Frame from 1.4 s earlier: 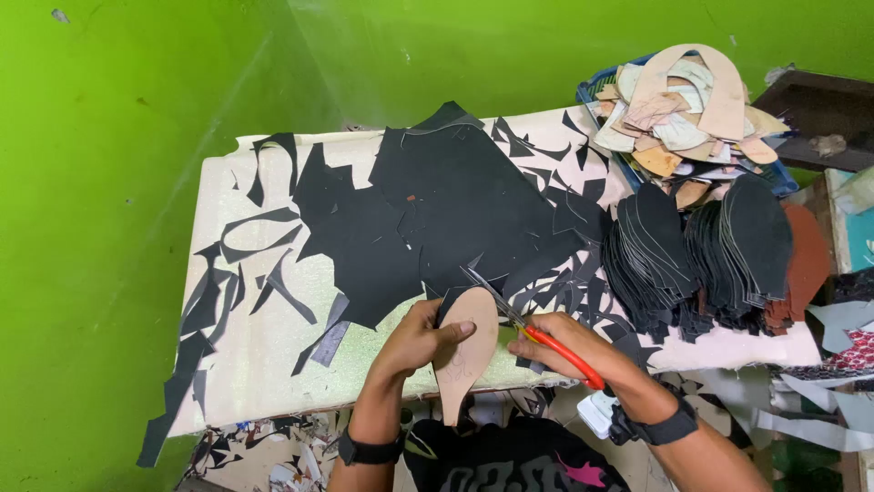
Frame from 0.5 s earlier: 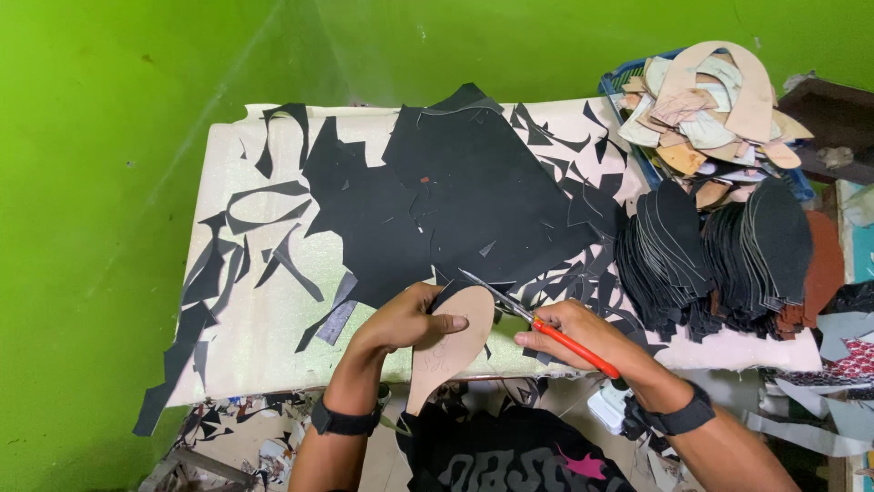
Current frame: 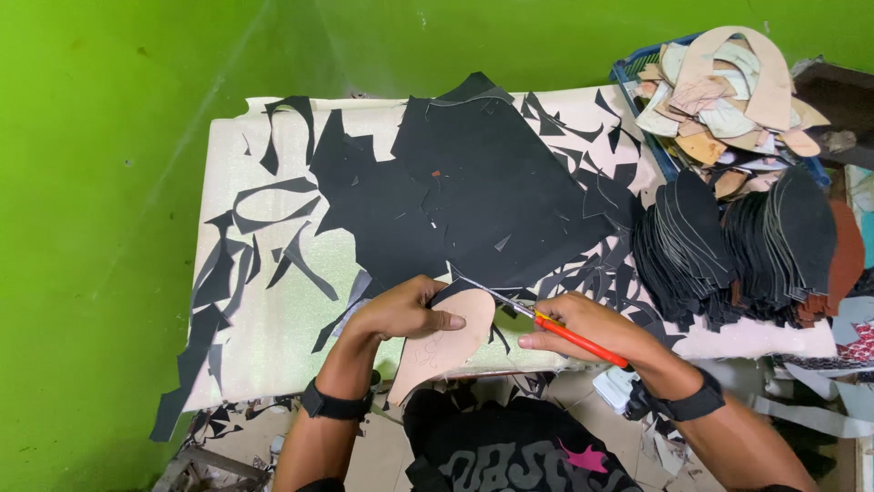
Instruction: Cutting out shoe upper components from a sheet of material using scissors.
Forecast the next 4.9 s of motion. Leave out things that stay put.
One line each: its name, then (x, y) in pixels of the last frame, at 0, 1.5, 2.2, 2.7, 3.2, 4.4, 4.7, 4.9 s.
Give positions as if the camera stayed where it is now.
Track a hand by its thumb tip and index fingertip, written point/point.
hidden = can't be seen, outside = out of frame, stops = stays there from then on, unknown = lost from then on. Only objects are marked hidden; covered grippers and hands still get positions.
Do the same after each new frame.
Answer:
red and yellow handled scissors: (530, 313) (443, 291) (507, 275) (515, 265) (525, 303) (555, 290) (560, 293) (561, 295)
tan leaf-shaped pattern template: (445, 339) (374, 329) (422, 254) (436, 232) (451, 215) (481, 230) stops
black leaf-shaped shoe upper piece: (448, 291) (405, 295) (444, 235) (467, 217) (485, 198) (512, 205) stops
left hand: (462, 325)/(463, 317) (398, 329)/(406, 314) (432, 289)/(437, 272) (462, 259)/(464, 250) (478, 234)/(479, 223) (513, 240)/(505, 230) (512, 243)/(506, 236) (516, 247)/(512, 240)
right hand: (522, 345)/(550, 339) (422, 319)/(427, 309) (470, 285)/(475, 296) (488, 266)/(485, 284) (511, 318)/(501, 313) (547, 310)/(534, 314) (560, 314)/(532, 318) (555, 314)/(540, 324)

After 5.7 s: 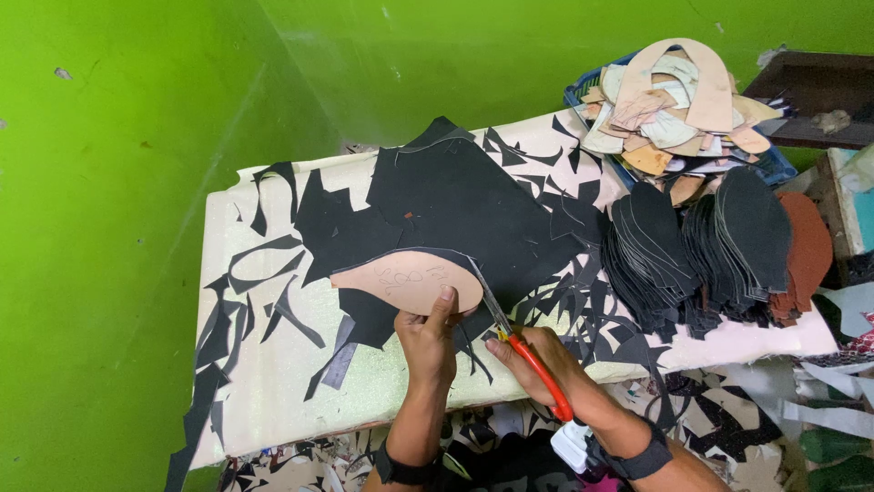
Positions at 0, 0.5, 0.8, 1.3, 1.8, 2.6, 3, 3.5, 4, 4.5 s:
red and yellow handled scissors: (507, 332) (508, 329) (508, 332) (498, 332) (467, 343) (419, 354) (410, 358) (411, 357) (412, 355) (412, 349)
tan leaf-shaped pattern template: (411, 282) (416, 282) (413, 285) (413, 290) (384, 294) (359, 305) (347, 307) (349, 311) (358, 314) (357, 316)
black leaf-shaped shoe upper piece: (434, 253) (434, 253) (428, 255) (425, 260) (397, 264) (367, 275) (355, 277) (355, 280) (361, 282) (361, 283)
left hand: (445, 289)/(449, 282) (451, 293)/(454, 286) (446, 294)/(449, 288) (443, 303)/(447, 299) (409, 309)/(415, 304) (374, 327)/(385, 319) (364, 330)/(374, 322) (363, 335)/(373, 325) (369, 341)/(379, 335) (368, 346)/(379, 336)
right hand: (490, 345)/(519, 372) (490, 346)/(526, 372) (492, 351)/(521, 371) (481, 349)/(513, 373) (448, 361)/(476, 382) (401, 366)/(426, 394) (390, 376)/(415, 403) (393, 371)/(420, 402) (394, 367)/(419, 401) (398, 358)/(412, 383)

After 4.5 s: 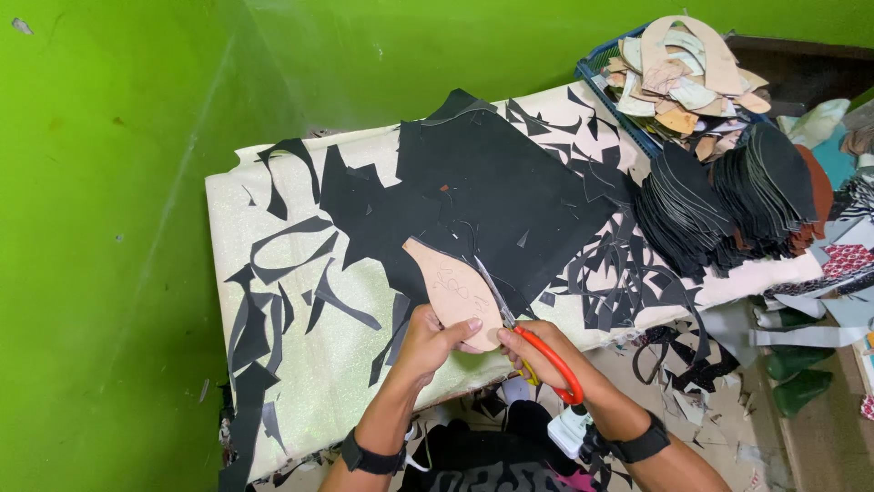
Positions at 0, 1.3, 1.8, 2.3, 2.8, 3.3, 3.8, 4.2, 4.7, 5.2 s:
red and yellow handled scissors: (511, 323) (518, 323) (526, 323) (528, 321) (530, 319) (530, 322) (549, 299) (548, 314) (546, 325) (555, 327)
tan leaf-shaped pattern template: (457, 295) (467, 302) (474, 310) (480, 314) (486, 318) (487, 323) (495, 325) (499, 321) (502, 332) (523, 316)
black leaf-shaped shoe upper piece: (457, 261) (461, 262) (462, 260) (467, 259) hidden hidden hidden hidden (481, 290) (506, 292)
left hand: (478, 323)/(481, 312) (482, 334)/(487, 322) (486, 341)/(492, 326) (493, 346)/(498, 332) (496, 350)/(500, 332) (494, 356)/(501, 340) (502, 356)/(507, 339) (511, 352)/(514, 336) (485, 312)/(491, 285) (487, 276)/(488, 282)
right hand: (503, 332)/(510, 356) (502, 335)/(525, 357) (511, 336)/(524, 355) (516, 338)/(535, 356) (520, 336)/(539, 354) (519, 339)/(540, 357) (534, 321)/(552, 334) (524, 339)/(520, 331) (526, 346)/(523, 333) (550, 336)/(555, 317)

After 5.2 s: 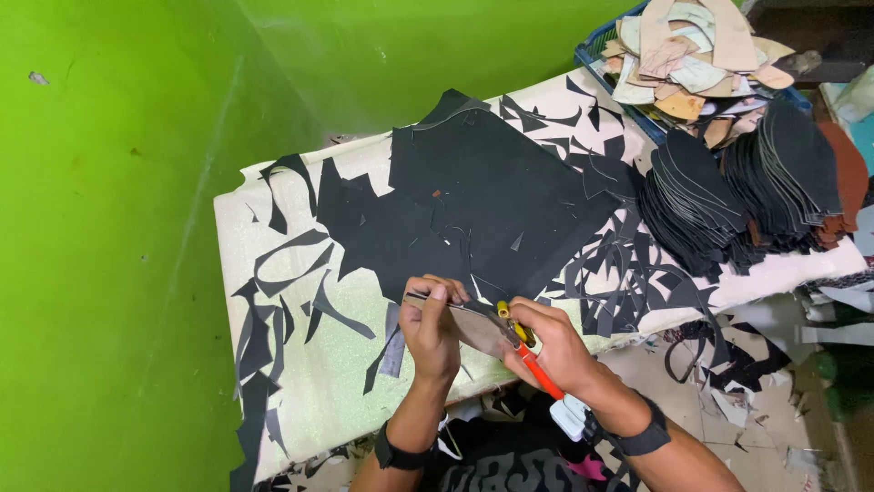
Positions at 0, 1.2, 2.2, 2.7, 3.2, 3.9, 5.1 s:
red and yellow handled scissors: (512, 339) (584, 288) (594, 283) (585, 278) (577, 277) (580, 272) (566, 283)
tan leaf-shaped pattern template: (478, 329) (551, 327) (561, 324) (555, 312) (551, 312) (554, 309) (540, 299)
left hand: (440, 290)/(443, 296) (499, 304)/(513, 280) (504, 307)/(514, 274) (491, 278)/(501, 291) (488, 274)/(499, 289) (495, 273)/(505, 282) (517, 276)/(523, 272)
right hand: (508, 349)/(512, 329) (574, 329)/(565, 324) (586, 328)/(573, 320) (579, 316)/(587, 314) (574, 315)/(582, 310) (574, 312)/(584, 315) (556, 313)/(565, 309)

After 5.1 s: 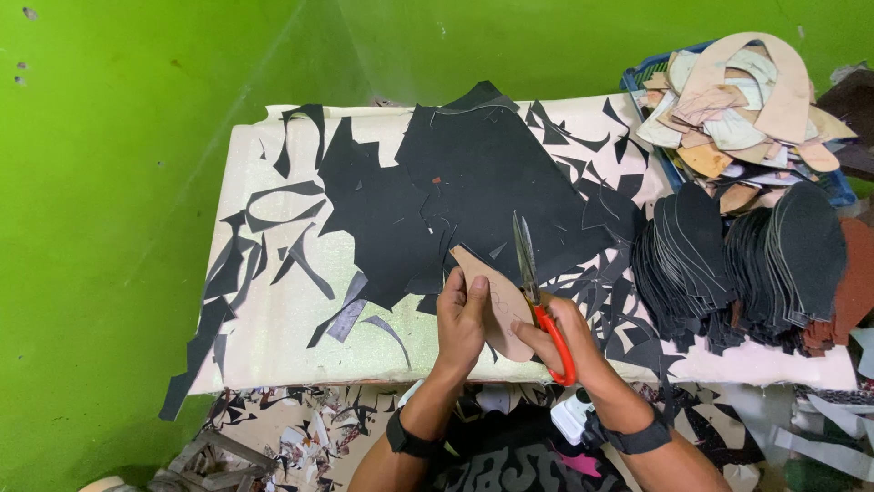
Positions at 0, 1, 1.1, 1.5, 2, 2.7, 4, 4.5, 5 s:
red and yellow handled scissors: (534, 299) (516, 311) (514, 311) (501, 318) (469, 318) (433, 309) (411, 311) stops
tan leaf-shaped pattern template: (500, 307) (483, 323) (481, 324) (467, 326) (436, 324) (406, 320) (389, 324) (390, 325) (396, 329)
left hand: (480, 278)/(489, 276) (465, 298)/(472, 297) (464, 300)/(470, 296) (450, 298)/(458, 290) (423, 297)/(433, 289) (397, 295)/(407, 286) (384, 291)/(397, 289) (383, 291)/(398, 283) (395, 302)/(410, 293)
right hand: (514, 325)/(526, 325) (492, 363)/(536, 301) (490, 361)/(534, 299) (474, 355)/(530, 315) (442, 358)/(490, 320) (402, 340)/(461, 312) (375, 337)/(432, 324) (366, 340)/(429, 322) (382, 325)/(431, 332)

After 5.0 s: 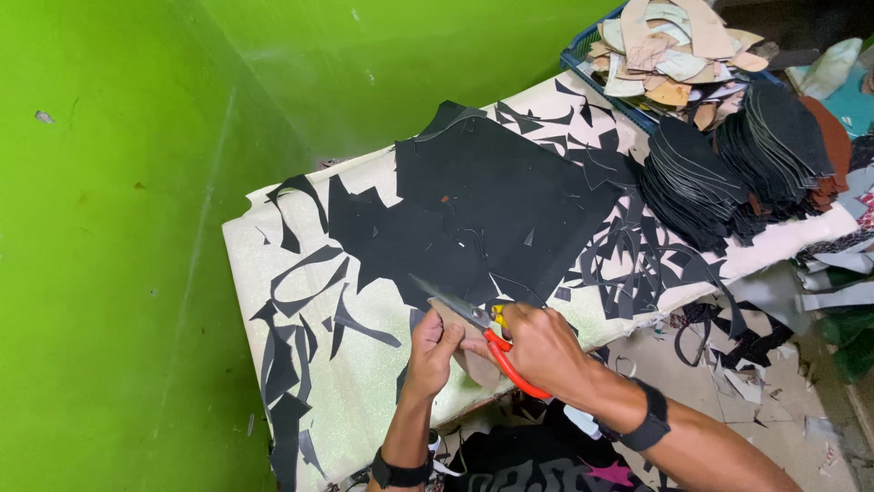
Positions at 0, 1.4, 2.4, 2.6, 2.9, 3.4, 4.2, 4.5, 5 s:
red and yellow handled scissors: (486, 325) (538, 273) (531, 287) stops
tan leaf-shaped pattern template: (470, 350) (490, 326) (556, 272) (572, 277) (587, 269) (542, 278) (502, 282) (491, 283) (510, 259)
black leaf-shaped shoe upper piece: hidden hidden (567, 267) (596, 238) (607, 221) (639, 167) (665, 162) stops
left hand: (458, 325)/(467, 312) (477, 277)/(485, 279) (525, 234)/(535, 232) (563, 235)/(565, 236) (585, 224)/(590, 225) (545, 238)/(545, 245) (476, 260)/(479, 258) (462, 275)/(463, 274) (399, 335)/(388, 339)
right hand: (470, 347)/(515, 335) (540, 286)/(562, 265) (606, 259)/(600, 246) (642, 213)/(639, 212) (607, 222)/(611, 207) (671, 170)/(674, 162) (563, 262)/(561, 250) (524, 293)/(517, 283) (541, 260)/(535, 257)

